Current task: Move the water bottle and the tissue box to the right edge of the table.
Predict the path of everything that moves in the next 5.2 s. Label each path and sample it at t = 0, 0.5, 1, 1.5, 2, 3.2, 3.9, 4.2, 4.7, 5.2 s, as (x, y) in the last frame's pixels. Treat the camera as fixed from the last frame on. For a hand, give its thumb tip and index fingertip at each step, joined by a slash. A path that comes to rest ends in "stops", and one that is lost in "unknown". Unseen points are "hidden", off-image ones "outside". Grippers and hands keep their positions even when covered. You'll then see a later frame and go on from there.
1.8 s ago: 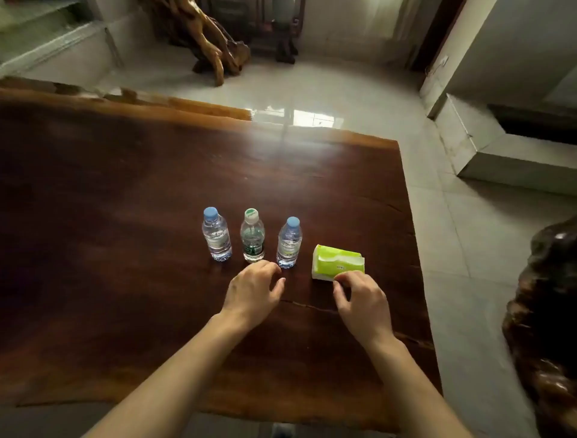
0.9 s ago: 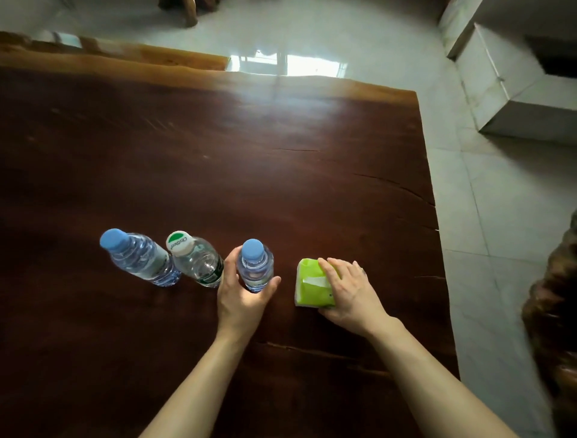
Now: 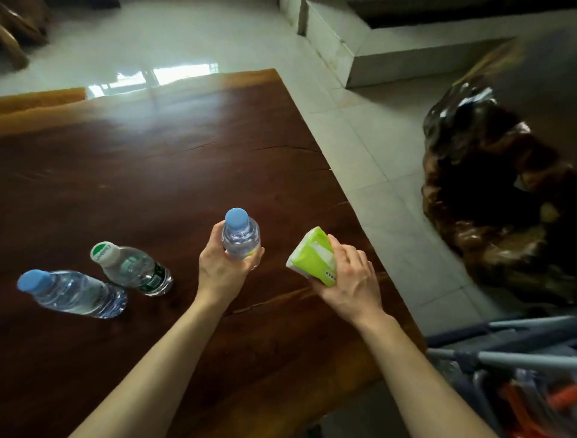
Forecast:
blue-capped water bottle: (241, 236) (352, 241) (373, 253) (372, 252) (373, 257) stops
blue-capped water bottle: (76, 294) (76, 294) (76, 294) (76, 294) (76, 294) (76, 294) (83, 291) (105, 260) (223, 193) (314, 167)
green-labeled water bottle with white cap: (133, 269) (133, 269) (133, 269) (133, 269) (133, 269) (133, 269) (152, 264) (180, 248) (278, 214) (339, 211)
green tissue pack: (316, 258) (395, 305) (386, 313) (385, 311) (391, 319) stops
left hand: (262, 247)/(235, 224) (371, 259)/(358, 232) (389, 272)/(379, 243) (387, 272)/(375, 237) (312, 296)/(297, 259) (97, 334)/(41, 319) (99, 291)/(59, 285) (125, 264)/(88, 253) (239, 206)/(219, 183) (322, 183)/(312, 158)
right hand: (307, 277)/(333, 235) (382, 316)/(420, 294) (372, 324)/(407, 305) (372, 321)/(409, 300) (355, 323)/(385, 282) (137, 309)/(153, 253) (131, 292)/(142, 260) (157, 272)/(172, 242) (257, 223)/(278, 207) (320, 209)/(345, 205)

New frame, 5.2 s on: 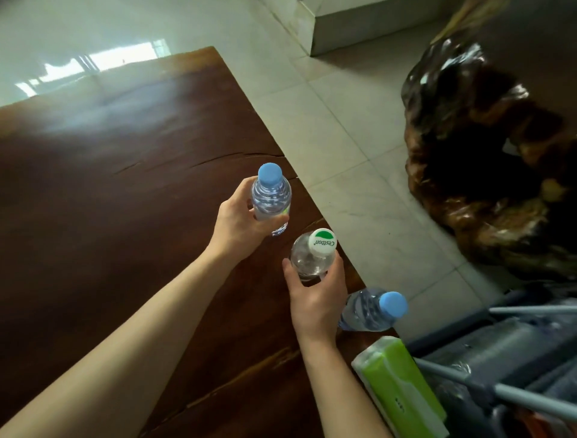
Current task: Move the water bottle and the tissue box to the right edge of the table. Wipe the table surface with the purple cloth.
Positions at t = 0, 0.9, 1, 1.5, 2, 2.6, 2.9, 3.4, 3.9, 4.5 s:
blue-capped water bottle: (271, 197) (297, 200) (297, 201) (296, 206) stops
left hand: (286, 218)/(268, 182) (308, 221)/(296, 185) (307, 222)/(294, 184) (275, 231)/(253, 203) (193, 350)/(195, 326) outside unknown
right hand: (286, 258)/(322, 244) (296, 257)/(334, 246) (296, 257)/(335, 247) (287, 269)/(342, 254) (272, 366)/(309, 326) outside unknown

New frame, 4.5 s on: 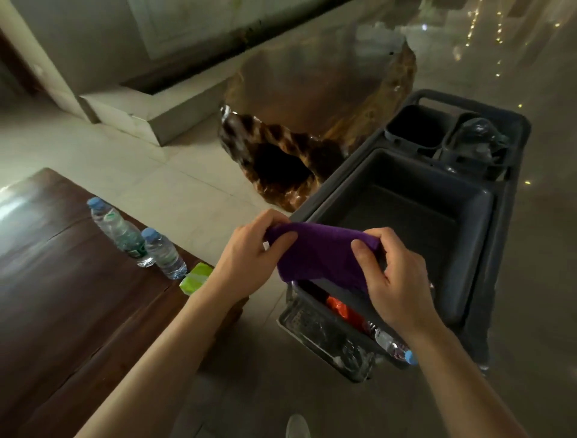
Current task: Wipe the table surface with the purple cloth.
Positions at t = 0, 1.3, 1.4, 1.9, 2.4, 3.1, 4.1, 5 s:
purple cloth: (323, 255) (134, 418) (136, 412) (155, 361) (168, 351) (130, 386) (143, 351) (152, 375)
left hand: (288, 232)/(293, 223) (89, 436)/(94, 430) (100, 425)/(98, 421) (125, 374)/(115, 364) (100, 418)/(86, 406) outside outside outside
right hand: (356, 242)/(353, 242) (135, 365)/(133, 371) (136, 365)/(136, 364) (165, 335)/(155, 315) (145, 365)/(151, 335) (94, 415)/(93, 392) (111, 354)/(113, 342) (130, 383)/(124, 368)

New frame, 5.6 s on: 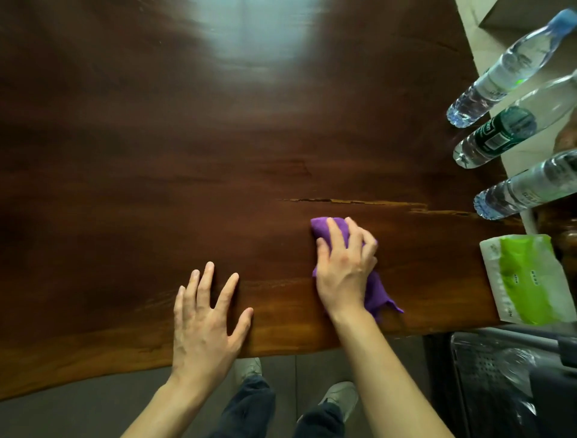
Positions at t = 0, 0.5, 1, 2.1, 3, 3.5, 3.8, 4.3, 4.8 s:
purple cloth: (350, 264) (312, 294) (371, 203) (306, 192) (317, 184) (262, 203) (266, 205) (320, 244) (317, 275)
left hand: (249, 311)/(232, 278) (248, 307)/(234, 280) (255, 221)/(238, 192) (255, 221)/(237, 196) (257, 222)/(238, 195) (254, 222)/(237, 195) (255, 222)/(237, 194) (227, 283)/(210, 254) (256, 296)/(247, 266)
right hand: (324, 243)/(331, 226) (281, 288)/(281, 254) (366, 176)/(377, 151) (289, 170)/(289, 147) (291, 154)/(299, 135) (242, 181)/(239, 165) (249, 178)/(245, 159) (311, 222)/(314, 198) (347, 265)/(364, 240)

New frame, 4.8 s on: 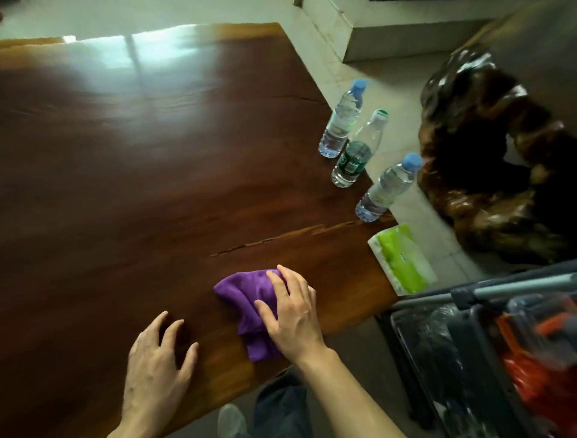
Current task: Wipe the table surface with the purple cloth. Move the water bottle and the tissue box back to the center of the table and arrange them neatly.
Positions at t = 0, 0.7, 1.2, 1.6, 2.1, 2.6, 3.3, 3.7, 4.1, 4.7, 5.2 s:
blue-capped water bottle: (388, 188) (388, 188) (377, 188) (377, 187) (303, 186) (225, 165) (220, 162) (219, 167) (221, 163) stops
green tissue pack: (402, 260) (402, 260) (387, 249) (387, 248) (366, 226) (287, 183) (274, 180) (275, 177) (282, 175) stops
purple cloth: (257, 310) (251, 322) stops
left hand: (193, 355)/(178, 331) (339, 237)/(331, 212) (389, 208)/(374, 177) (387, 204)/(375, 177) (321, 198)/(300, 178) (247, 175)/(222, 162) (241, 175)/(215, 159) (241, 182)/(214, 165) (234, 204)/(202, 177) (322, 155)/(314, 137) (345, 132)/(330, 105)
right hand: (258, 299)/(269, 272) (397, 263)/(432, 242) (379, 257)/(420, 232) (383, 253)/(411, 231) (365, 238)/(380, 203) (297, 196)/(286, 163) (282, 186)/(263, 159) (281, 191)/(264, 148) (297, 177)/(297, 150) (360, 163)/(373, 151) (335, 150)/(356, 134)

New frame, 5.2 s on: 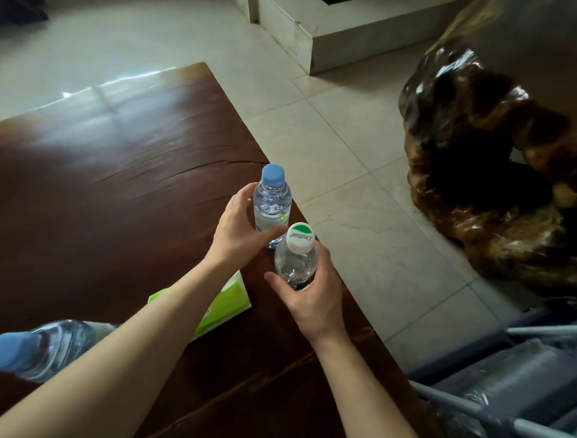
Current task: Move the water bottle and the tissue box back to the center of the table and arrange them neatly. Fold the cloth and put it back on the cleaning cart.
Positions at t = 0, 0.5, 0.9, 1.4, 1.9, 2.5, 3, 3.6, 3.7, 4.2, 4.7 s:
blue-capped water bottle: (272, 204) (268, 204) (212, 210) outside outside outside outside outside stops
green-labeled water bottle with white cap: (297, 257) (296, 254) (295, 256) outside outside outside outside outside stops
left hand: (286, 230)/(262, 188) (289, 218)/(272, 200) (255, 234)/(219, 202) outside outside outside outside outside outside outside outside
right hand: (266, 273)/(298, 239) (267, 271)/(297, 242) (254, 273)/(301, 230) outside/(186, 420) outside outside outside outside outside outside outside

